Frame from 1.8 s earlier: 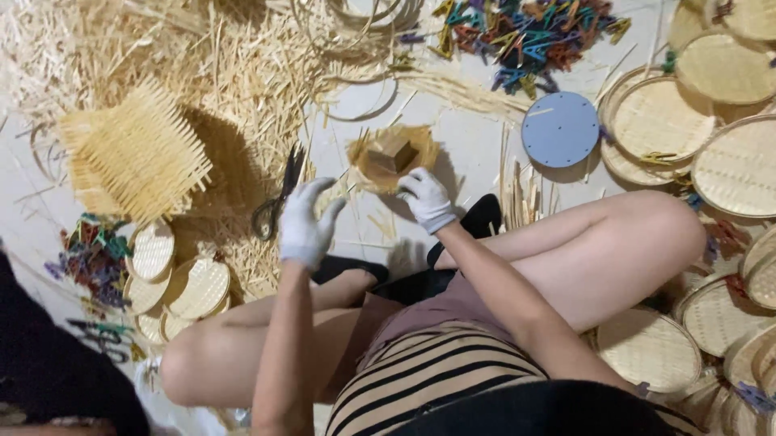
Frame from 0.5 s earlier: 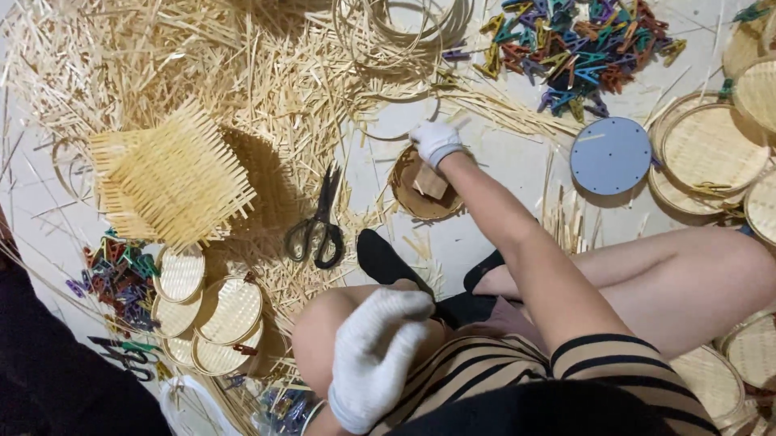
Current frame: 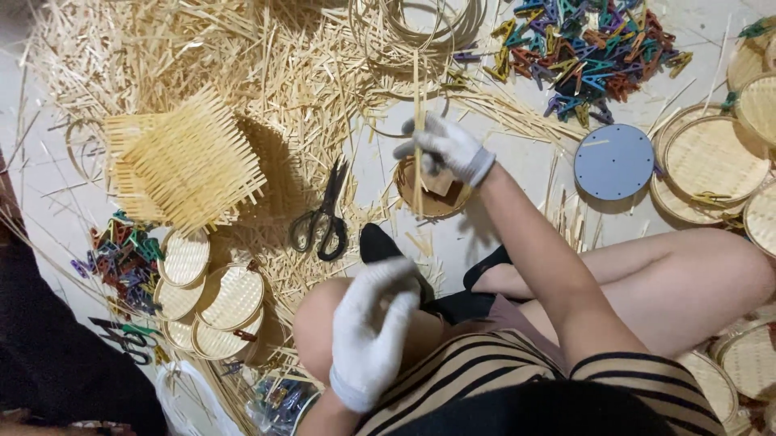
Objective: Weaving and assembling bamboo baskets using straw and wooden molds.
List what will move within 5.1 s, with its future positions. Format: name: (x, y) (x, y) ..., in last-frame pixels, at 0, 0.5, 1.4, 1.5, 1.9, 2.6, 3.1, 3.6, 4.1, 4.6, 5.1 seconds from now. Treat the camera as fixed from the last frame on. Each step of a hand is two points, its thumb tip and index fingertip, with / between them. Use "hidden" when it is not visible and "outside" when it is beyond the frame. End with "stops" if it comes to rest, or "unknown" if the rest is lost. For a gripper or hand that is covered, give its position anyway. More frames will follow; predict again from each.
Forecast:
round wooden mold with block handle and woven bamboo base: (433, 185) (433, 185) (425, 189) (423, 186) (426, 202) (407, 202) (404, 192) (397, 192) stops
large black scissors: (325, 216) (325, 216) (325, 216) (325, 216) (325, 216) (325, 216) (306, 240) (312, 270) (338, 293) (339, 292) (344, 289)
left hand: (410, 301)/(407, 268) (345, 304)/(345, 288) (325, 327)/(303, 314) (330, 328)/(308, 313) (330, 320)/(306, 303) (321, 284)/(305, 269) (313, 263)/(281, 253) (323, 282)/(312, 289) (350, 318)/(339, 315) (367, 311)/(347, 307) (359, 304)/(343, 306)
right hand: (415, 135)/(408, 131) (410, 229)/(388, 186) (397, 205)/(412, 163) (398, 201)/(413, 156) (403, 219)/(413, 173) (390, 218)/(404, 174) (438, 223)/(431, 215) (424, 224)/(425, 212) (421, 208)/(412, 180) stops

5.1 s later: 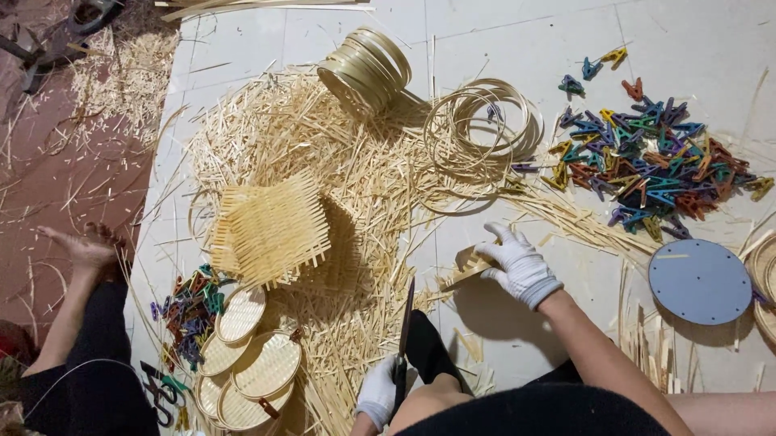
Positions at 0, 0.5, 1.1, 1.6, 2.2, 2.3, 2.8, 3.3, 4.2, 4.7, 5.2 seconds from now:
round wooden mold with block handle and woven bamboo base: (468, 266) (470, 271) (472, 272) (472, 277) (479, 272) (479, 274) (482, 275) (488, 272) (491, 287) stops
large black scissors: (403, 351) (412, 360) (418, 360) (417, 361) (424, 359) (431, 351) (461, 325) (459, 336) (448, 339) (461, 337) (450, 336)
left hand: (415, 371)/(399, 371) (420, 384)/(406, 378) (426, 389)/(412, 377) (423, 388)/(412, 381) (421, 385)/(420, 369) (428, 375)/(428, 359) (466, 340)/(456, 338) (460, 358)/(456, 351) (447, 370)/(450, 360) (466, 359)/(462, 349) (454, 357)/(452, 351)
right hand: (484, 277)/(477, 250) (486, 282)/(479, 254) (488, 283)/(482, 255) (489, 283)/(484, 260) (498, 284)/(485, 258) (500, 285)/(485, 262) (512, 287)/(486, 271) (508, 295)/(500, 236) (508, 303)/(497, 268) (507, 302)/(493, 265) (502, 297)/(495, 253)

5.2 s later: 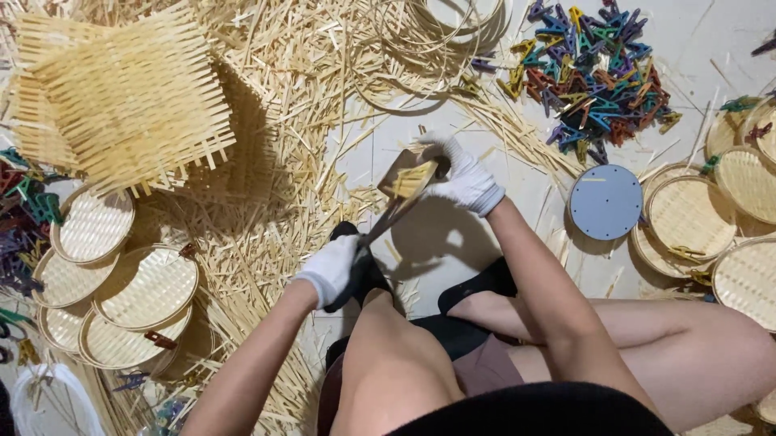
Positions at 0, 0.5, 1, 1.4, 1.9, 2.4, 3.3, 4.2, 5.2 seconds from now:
round wooden mold with block handle and woven bamboo base: (409, 177) (411, 174) (408, 182) (410, 193) (410, 181) (414, 180) (421, 185) (423, 198) (423, 192)
large black scissors: (369, 240) (372, 244) (378, 244) (369, 262) (367, 251) (373, 242) (377, 239) (389, 242) (376, 254)
left hand: (362, 254)/(358, 244) (360, 269)/(354, 260) (372, 261)/(363, 255) (353, 288)/(349, 275) (351, 275)/(346, 268) (360, 263)/(355, 257) (367, 260)/(363, 244) (378, 259)/(374, 244) (362, 273)/(356, 268)
right hand: (421, 193)/(421, 141) (423, 197)/(428, 132) (422, 205)/(422, 157) (430, 213)/(421, 168) (426, 210)/(415, 165) (421, 205)/(432, 142) (438, 201)/(434, 162) (433, 218)/(434, 177) (437, 211)/(442, 167)

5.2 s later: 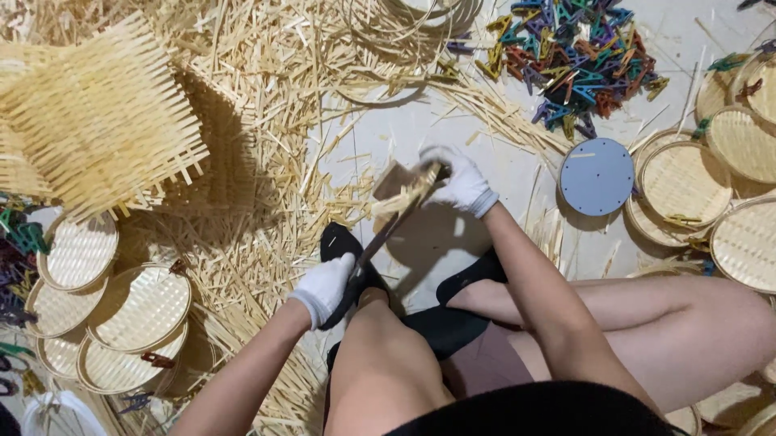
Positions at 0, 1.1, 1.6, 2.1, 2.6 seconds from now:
large black scissors: (366, 256) (359, 259) (358, 252) (368, 257) (354, 243)
right hand: (422, 206)/(422, 161) (424, 205)/(421, 177) (420, 208)/(421, 178) (422, 207)/(423, 174) (419, 205)/(426, 170)

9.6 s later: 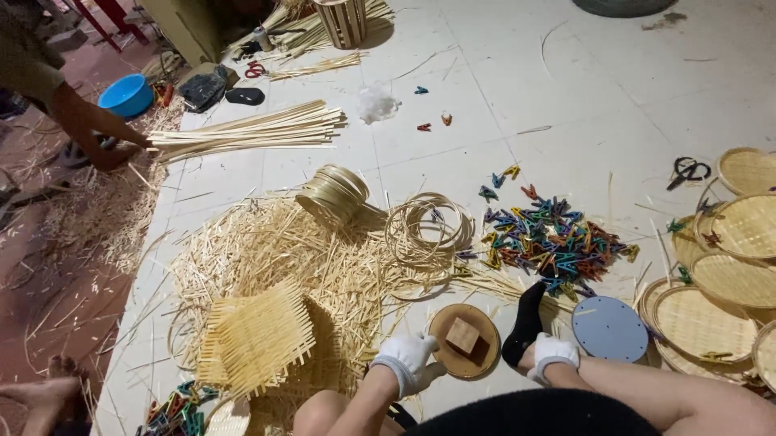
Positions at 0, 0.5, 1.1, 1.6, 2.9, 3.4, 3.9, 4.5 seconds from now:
round wooden mold with block handle and woven bamboo base: (463, 340) (463, 340) (463, 340) (463, 340) (463, 340) (463, 340) (439, 343) (432, 345)
left hand: (446, 371)/(434, 347) (439, 371)/(430, 350) (422, 359)/(411, 343) (413, 372)/(401, 365) (411, 343)/(400, 334) (369, 311)/(367, 288) (386, 368)/(382, 364) (407, 324)/(405, 326)
right hand: (531, 371)/(545, 352) (526, 369)/(535, 343) (507, 357)/(525, 337) (500, 352)/(512, 327) (529, 348)/(544, 331) (514, 314)/(506, 281) (451, 341)/(446, 314) (420, 351)/(436, 325)

